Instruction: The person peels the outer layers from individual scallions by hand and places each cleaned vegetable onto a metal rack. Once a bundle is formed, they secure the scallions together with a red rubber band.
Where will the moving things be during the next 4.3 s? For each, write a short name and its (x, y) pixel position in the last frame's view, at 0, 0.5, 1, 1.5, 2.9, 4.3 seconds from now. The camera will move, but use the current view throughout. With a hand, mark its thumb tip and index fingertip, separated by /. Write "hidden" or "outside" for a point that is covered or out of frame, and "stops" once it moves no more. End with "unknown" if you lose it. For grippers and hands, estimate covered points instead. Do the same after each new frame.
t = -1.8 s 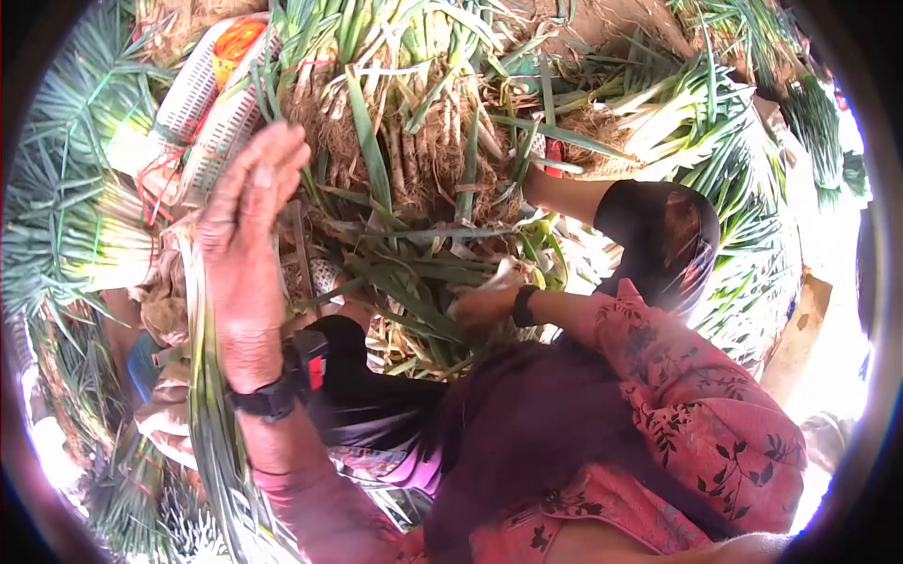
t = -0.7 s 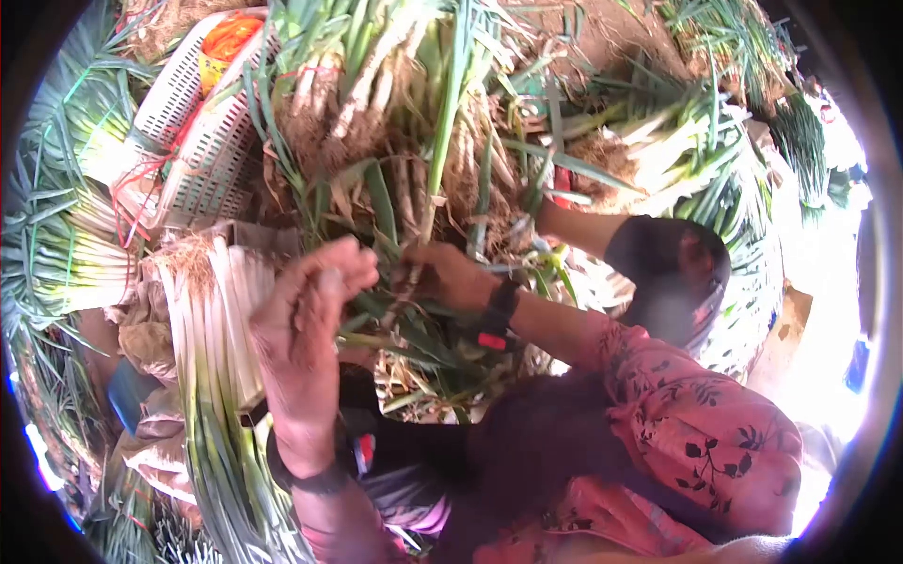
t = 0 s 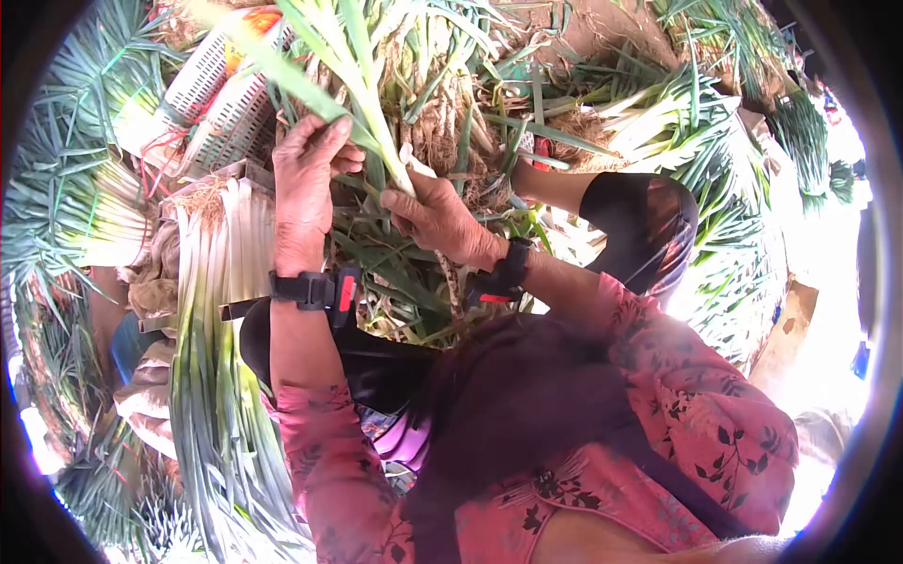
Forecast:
thin curved scallion: (375, 120) (280, 139) (257, 150) (174, 202) (201, 188) (189, 236)
left hand: (350, 126)/(352, 125) (226, 129)/(272, 102) (218, 138)/(241, 122) (133, 196)/(142, 172) (138, 196)/(155, 165) (108, 239)/(128, 211)
right hand: (385, 199)/(386, 205) (346, 230)/(339, 206) (314, 180)/(315, 183) (493, 275)/(484, 268) (331, 215)/(324, 198) (483, 258)/(475, 251)

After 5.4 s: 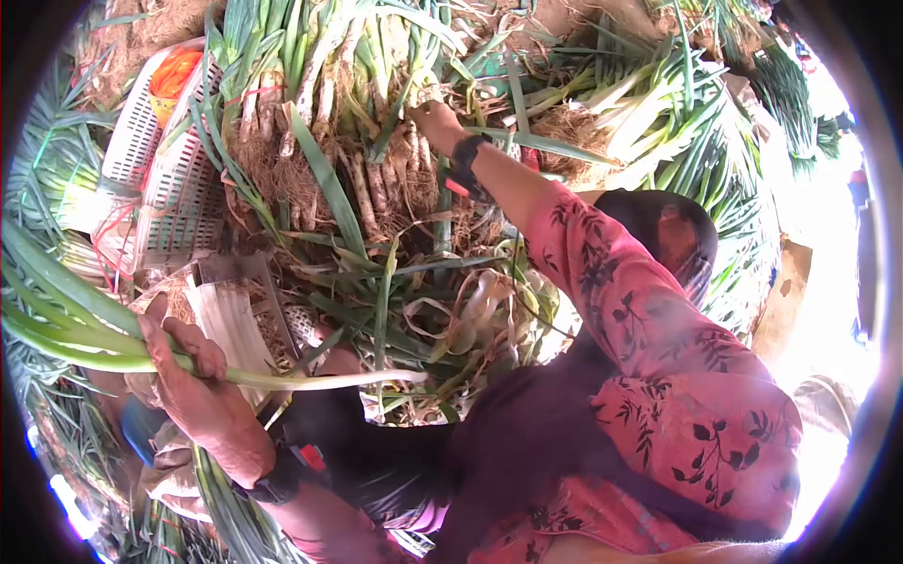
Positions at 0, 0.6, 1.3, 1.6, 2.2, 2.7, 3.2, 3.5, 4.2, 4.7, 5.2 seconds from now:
thin curved scallion: (190, 367) (204, 349) (230, 407) (229, 401) (197, 406) (244, 355) (206, 369) (185, 379) (167, 402) (166, 398) (208, 390)
slender scallion: (420, 92) (410, 204) (276, 385) (241, 360) (207, 370) (250, 316) (202, 338) (174, 344) (147, 383) (160, 394) (193, 380)
left hand: (142, 326)/(158, 299) (168, 302)/(183, 276) (201, 368)/(212, 341) (210, 360)/(201, 339) (152, 362)/(151, 349) (220, 303)/(225, 295) (177, 317)/(178, 307) (138, 338)/(140, 328) (115, 380)/(114, 352) (104, 405)/(108, 389) (161, 360)/(158, 320)
right hand: (413, 109)/(422, 115) (433, 319)/(434, 331) (354, 432)/(355, 406) (299, 366)/(296, 348) (494, 268)/(492, 255) (288, 345)/(286, 300) (373, 299)/(374, 280) (458, 290)/(457, 272) (393, 311)/(386, 295) (478, 321)/(465, 308) (425, 149)/(431, 146)

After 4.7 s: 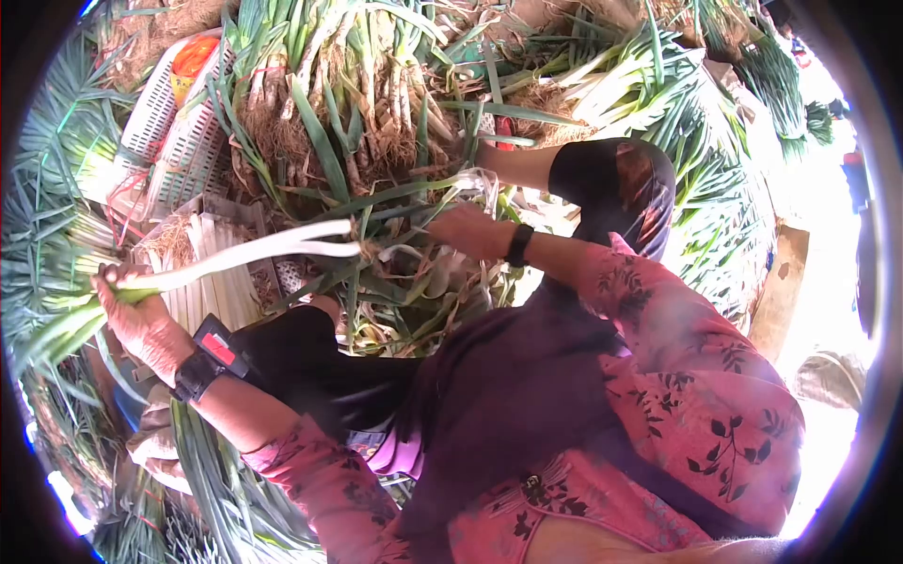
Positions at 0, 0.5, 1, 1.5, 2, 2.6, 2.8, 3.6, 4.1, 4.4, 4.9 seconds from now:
thin curved scallion: (152, 285) (189, 244) (193, 220) (202, 244) (189, 263) (170, 283) (160, 296) (201, 257) (229, 242) (218, 244) (149, 289)
slender scallion: (148, 281) (181, 233) (193, 208) (198, 228) (168, 242) (164, 272) (154, 285) (204, 241) (230, 230) (221, 232) (149, 278)
leafy scallion: hidden (408, 71) (384, 73) (399, 73) (286, 212) (245, 234) (223, 249) (275, 255) (282, 225) (276, 220) (189, 254)
left hand: (97, 277)/(104, 268) (161, 209)/(166, 190) (175, 188)/(186, 174) (206, 192)/(213, 177) (184, 218)/(179, 202) (145, 241)/(137, 240) (130, 256)/(124, 255) (177, 211)/(174, 197) (237, 201)/(228, 164) (226, 202)/(206, 166) (123, 236)/(121, 244)
right hand: (443, 247)/(431, 234) (404, 114)/(410, 114) (379, 144)/(375, 143) (388, 108)/(385, 129) (335, 278)/(348, 258) (310, 191)/(303, 197) (424, 198)/(424, 193) (308, 284)/(291, 285) (305, 241)/(299, 228) (319, 187)/(314, 195) (458, 248)/(450, 226)

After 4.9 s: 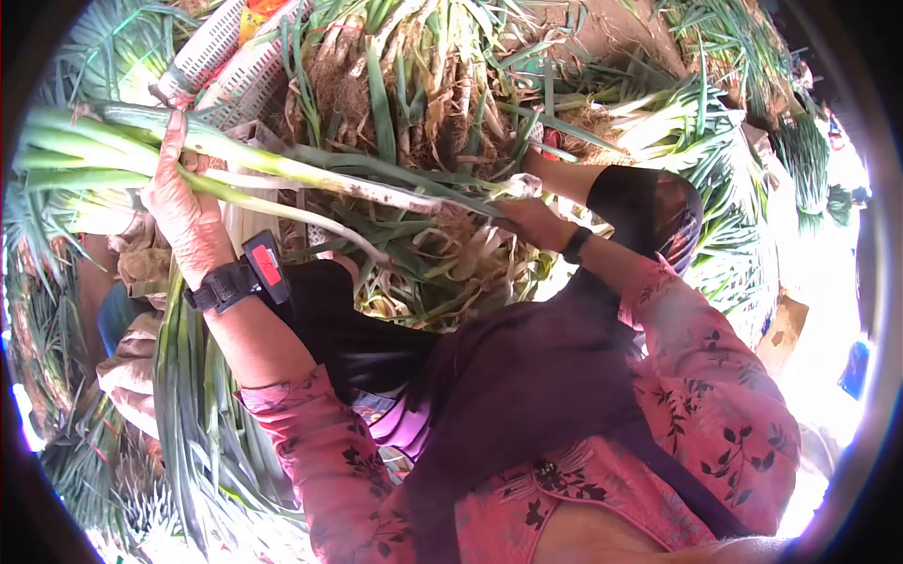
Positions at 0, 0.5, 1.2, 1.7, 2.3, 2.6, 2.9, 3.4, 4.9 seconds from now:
thin curved scallion: (190, 180) (215, 173) (218, 183) (175, 209) (193, 191) (194, 187) (195, 185) (208, 182) (186, 178)
slender scallion: (195, 169) (222, 165) (223, 178) (182, 194) (200, 177) (200, 170) (203, 170) (212, 171) (194, 167)
leafy scallion: (247, 158) (255, 137) (250, 148) (215, 175) (237, 164) (226, 155) (227, 154) (243, 155) (229, 142)
left hand: (184, 115)/(176, 126) (190, 112)/(186, 129) (190, 123)/(194, 134) (138, 170)/(138, 172) (163, 141)/(160, 146) (157, 147)/(162, 149) (159, 141)/(167, 148) (168, 146)/(181, 150) (164, 139)/(152, 129)
right hand: (499, 234)/(494, 212) (347, 162)/(346, 135) (356, 167)/(359, 160) (459, 164)/(461, 143) (398, 183)/(397, 144) (395, 168)/(392, 144) (404, 144)/(402, 146) (409, 155)/(411, 146) (499, 154)/(499, 140)

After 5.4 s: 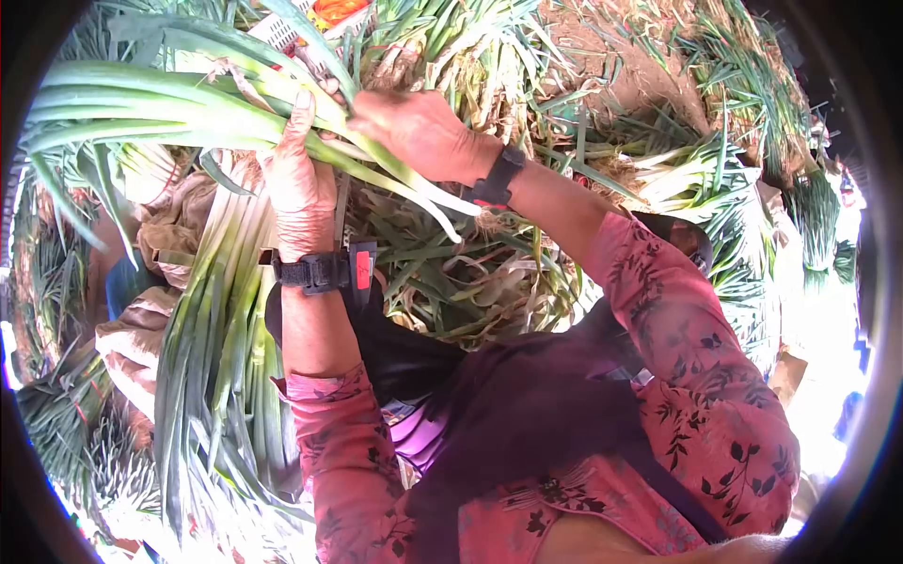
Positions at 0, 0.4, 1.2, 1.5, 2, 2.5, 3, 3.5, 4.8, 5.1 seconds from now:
thin curved scallion: (310, 147) (306, 143) (482, 86) (769, 163) hidden hidden hidden hidden hidden hidden
slender scallion: (317, 138) (320, 140) (484, 78) (773, 162) hidden hidden hidden hidden hidden hidden
leafy scallion: (353, 133) (359, 132) (413, 125) (302, 153) (389, 141) (461, 142) (477, 104) (156, 287) (209, 262) (212, 247)
left hand: (308, 98)/(298, 78) (298, 90)/(300, 74) (438, 115)/(427, 106) (316, 94)/(324, 88) (409, 82)/(417, 62) (550, 102)/(539, 64) (554, 155)/(523, 180) (155, 333)/(160, 317) (235, 286)/(231, 265) (234, 221)/(228, 208)
right hand: (365, 126)/(380, 111) (453, 146)/(442, 152) (502, 106)/(503, 91) (755, 141)/(755, 145) (723, 284)/(729, 281) (553, 261)/(534, 261) (584, 205)/(595, 192) (544, 176)/(539, 168) (498, 239)/(499, 236) (493, 217)/(495, 214)

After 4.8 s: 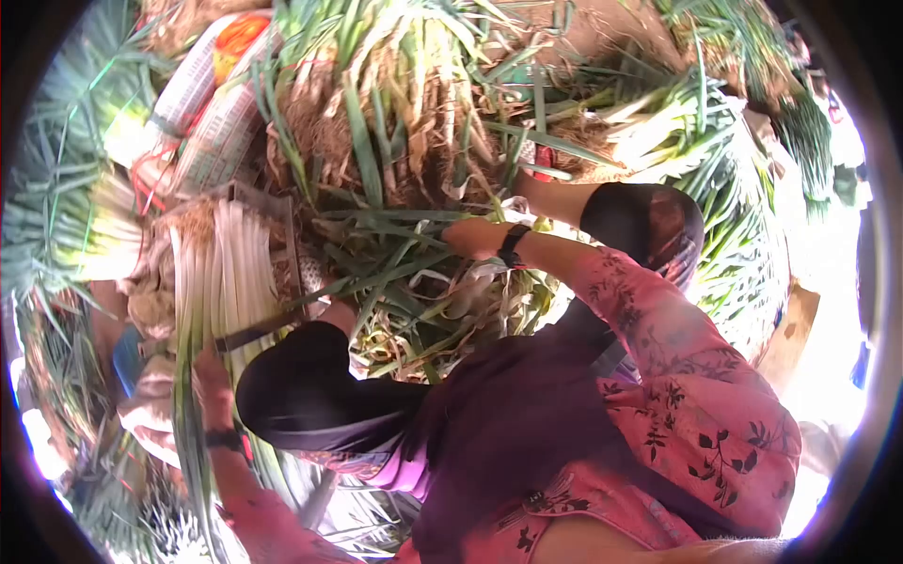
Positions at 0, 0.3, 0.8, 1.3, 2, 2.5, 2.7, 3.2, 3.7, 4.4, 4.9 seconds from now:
thick scallion: hidden hidden (428, 52) (408, 34) (426, 130) (269, 162) (240, 165) (258, 237) (275, 218) (218, 226) (254, 195)
left hand: (215, 357)/(207, 337) (185, 320)/(177, 305) (375, 221)/(374, 192) (359, 235)/(357, 196) (327, 167)/(339, 155) (244, 170)/(244, 152) (358, 218)/(361, 209) (145, 196)/(170, 150) (182, 173)/(196, 149) (131, 210)/(159, 164) (186, 155)/(194, 135)
right hand: (457, 246)/(458, 242) (445, 226)/(448, 221) (411, 63)/(410, 68) (400, 40)/(407, 54) (402, 289)/(402, 301) (388, 340)/(398, 341) (375, 335)/(378, 328) (418, 347)/(419, 338) (301, 228)/(294, 199) (489, 271)/(481, 261) (339, 241)/(331, 215)

